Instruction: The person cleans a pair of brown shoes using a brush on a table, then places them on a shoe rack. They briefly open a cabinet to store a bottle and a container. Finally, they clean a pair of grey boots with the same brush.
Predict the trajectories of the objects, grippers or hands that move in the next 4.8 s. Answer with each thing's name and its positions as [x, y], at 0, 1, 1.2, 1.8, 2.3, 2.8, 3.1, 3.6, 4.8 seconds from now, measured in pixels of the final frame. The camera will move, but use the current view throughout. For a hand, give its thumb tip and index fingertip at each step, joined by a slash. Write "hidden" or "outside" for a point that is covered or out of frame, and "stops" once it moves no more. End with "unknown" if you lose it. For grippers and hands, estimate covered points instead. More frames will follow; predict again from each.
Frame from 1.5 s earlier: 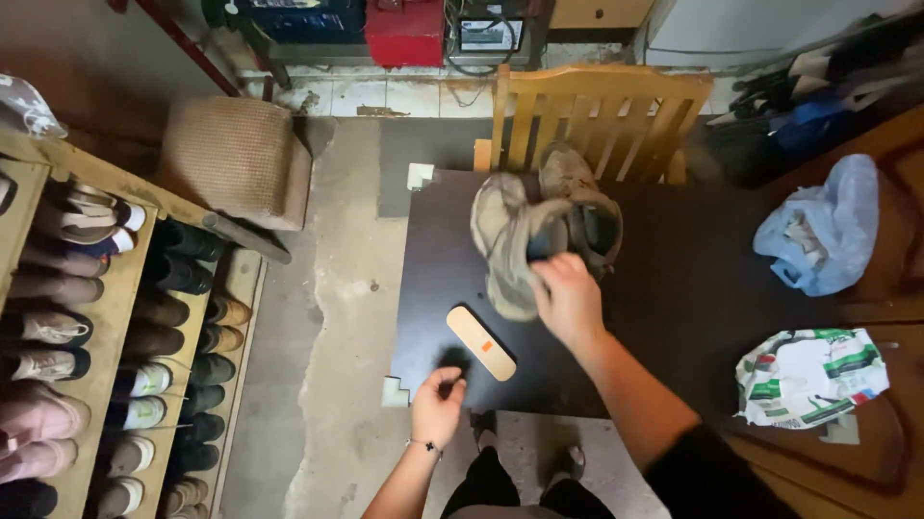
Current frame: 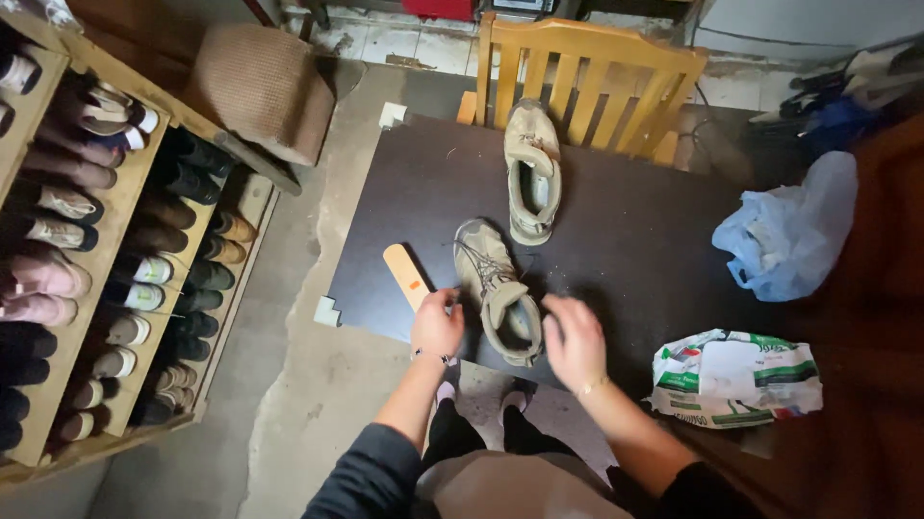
grey-beige hiking boot: [497, 290] [511, 289] [512, 289] [511, 288] [513, 274] [506, 279] [501, 277] [507, 280] [506, 270]
left hand: [460, 308]/[457, 295] [511, 329]/[497, 318] [510, 327]/[498, 318] [491, 311]/[488, 311] [483, 257]/[499, 237] [480, 288]/[471, 290] [520, 339]/[518, 336] [547, 344]/[540, 349] [519, 327]/[515, 315]
right hand: [542, 323]/[539, 303] [535, 284]/[541, 281] [556, 287]/[564, 286] [527, 345]/[528, 343] [515, 319]/[511, 316] [535, 311]/[537, 315] [525, 316]/[526, 317] [562, 353]/[540, 306] [519, 333]/[537, 294]

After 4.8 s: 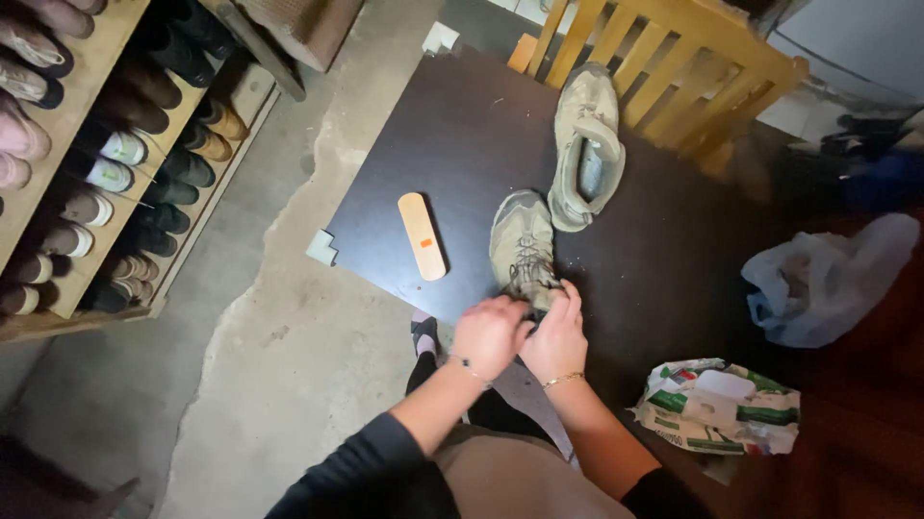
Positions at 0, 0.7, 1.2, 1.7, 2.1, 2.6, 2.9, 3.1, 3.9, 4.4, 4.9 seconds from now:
grey-beige hiking boot: [524, 259] [519, 262] [468, 221] [471, 219] [482, 221] [478, 222] [483, 225] [486, 224] [479, 215] [458, 216] [462, 215]
wooden shoe brush: [423, 235] [414, 226] [417, 273] [449, 197] [430, 233] [480, 120] [436, 155] [456, 206] [438, 197] [473, 82] [424, 242]
left hand: [525, 322]/[524, 309] [460, 253]/[421, 219] [438, 307]/[421, 276] [465, 235]/[459, 203] [441, 269]/[431, 237] [483, 142]/[480, 120] [441, 199]/[439, 170] [461, 248]/[462, 217] [441, 233]/[443, 200] [474, 121]/[473, 107] [434, 278]/[428, 247]
right hand: [522, 327]/[550, 291] [513, 312]/[538, 277] [475, 259]/[498, 231] [473, 258]/[485, 231] [495, 259]/[515, 234] [483, 254]/[496, 227] [494, 263]/[511, 237] [496, 266]/[511, 239] [483, 260]/[496, 232] [462, 258]/[467, 226] [460, 252]/[471, 223]

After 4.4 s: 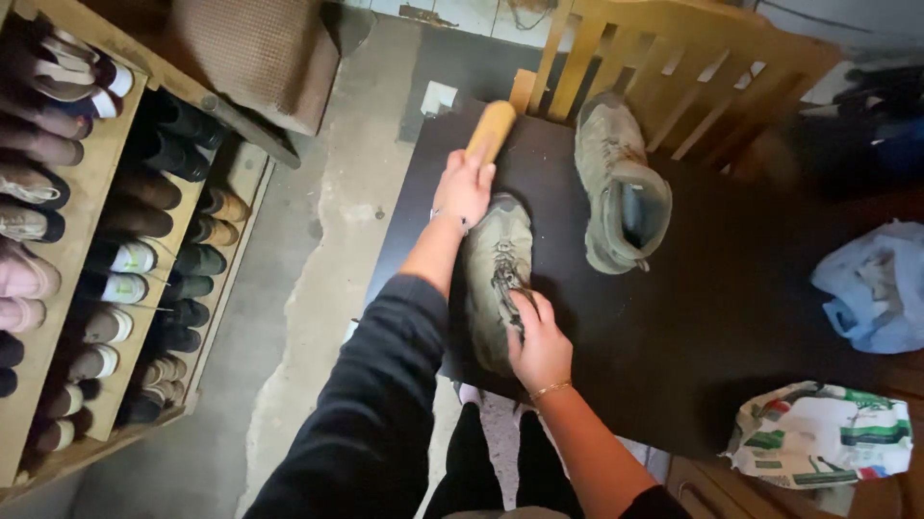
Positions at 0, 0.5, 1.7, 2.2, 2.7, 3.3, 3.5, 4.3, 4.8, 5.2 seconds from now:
grey-beige hiking boot: [498, 283] [502, 280] [497, 292] [481, 315] [511, 331] [510, 347] [508, 325] [510, 313] [503, 327] [512, 323]
wooden shoe brush: [488, 138] [471, 322] [446, 308] [492, 410] [406, 301] [402, 302] [391, 302] [484, 306] [452, 309] [414, 286]
left hand: [492, 175]/[488, 159] [485, 353]/[472, 320] [470, 335]/[449, 308] [489, 442]/[479, 405] [422, 329]/[408, 300] [419, 328]/[401, 303] [410, 330]/[389, 303] [490, 351]/[476, 325] [473, 346]/[458, 313] [435, 328]/[414, 299]
right hand: [511, 327]/[511, 293] [507, 319]/[513, 287] [504, 320]/[509, 284] [531, 352]/[500, 325] [595, 321]/[605, 335] [537, 359]/[565, 329] [537, 363]/[574, 326] [529, 342]/[553, 338] [517, 344]/[556, 329] [533, 337]/[561, 338]

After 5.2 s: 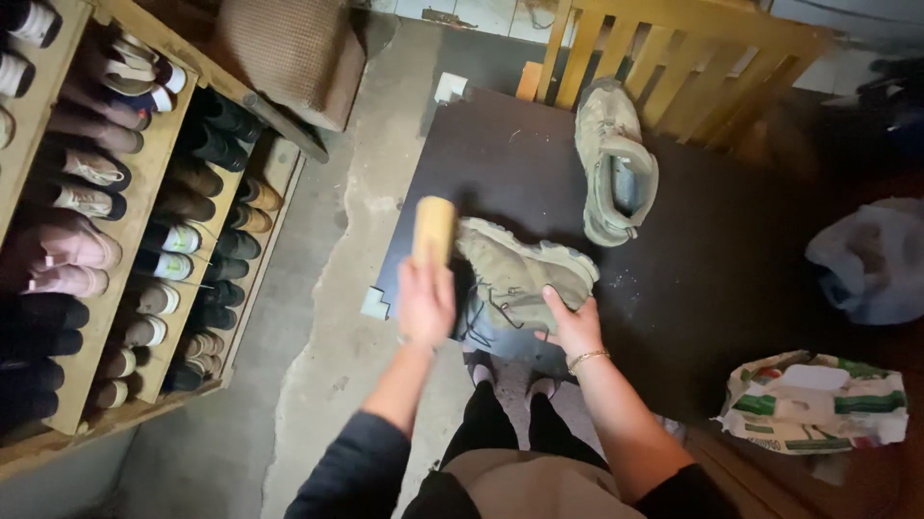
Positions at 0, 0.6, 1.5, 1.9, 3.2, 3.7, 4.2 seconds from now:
wooden shoe brush: [432, 238] [489, 255] [456, 245] [587, 262] [613, 278] [568, 268] [516, 249]
left hand: [450, 276]/[432, 250] [488, 297]/[483, 275] [471, 268]/[455, 246] [586, 294]/[578, 271] [607, 303]/[601, 283] [582, 299]/[572, 270] [533, 278]/[517, 251]
right hand: [540, 284]/[568, 289] [560, 283]/[581, 295] [541, 294]/[579, 279] [559, 297]/[581, 290] [568, 297]/[580, 297] stops

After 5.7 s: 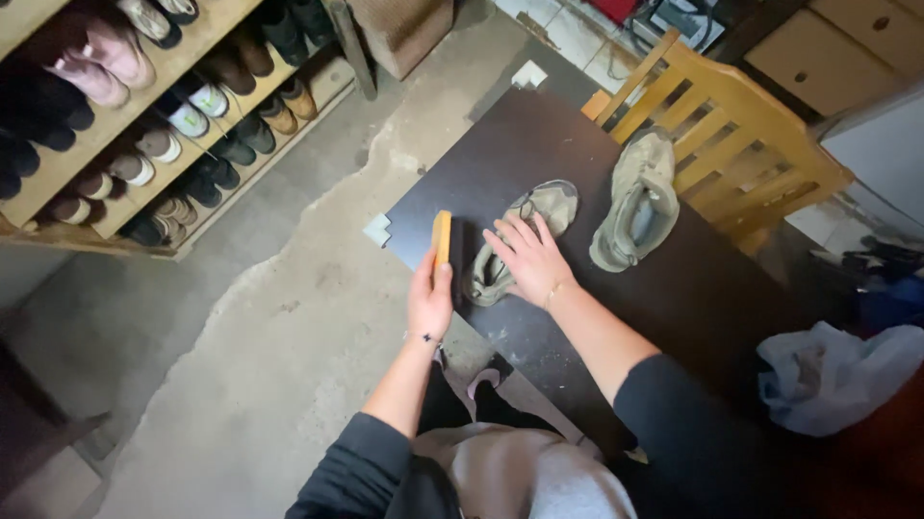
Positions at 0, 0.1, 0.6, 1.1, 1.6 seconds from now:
grey-beige hiking boot: [520, 242] [523, 237] [519, 236] [480, 248] [470, 248]
wooden shoe brush: [442, 245] [453, 242] [441, 259] [441, 240] [461, 244]
left hand: [446, 264]/[436, 246] [451, 259]/[441, 241] [437, 279]/[433, 259] [463, 274]/[440, 243] [478, 280]/[474, 249]
right hand: [509, 293]/[488, 232] [498, 284]/[488, 230] [488, 278]/[492, 229] [477, 250]/[496, 221] [478, 249]/[497, 235]

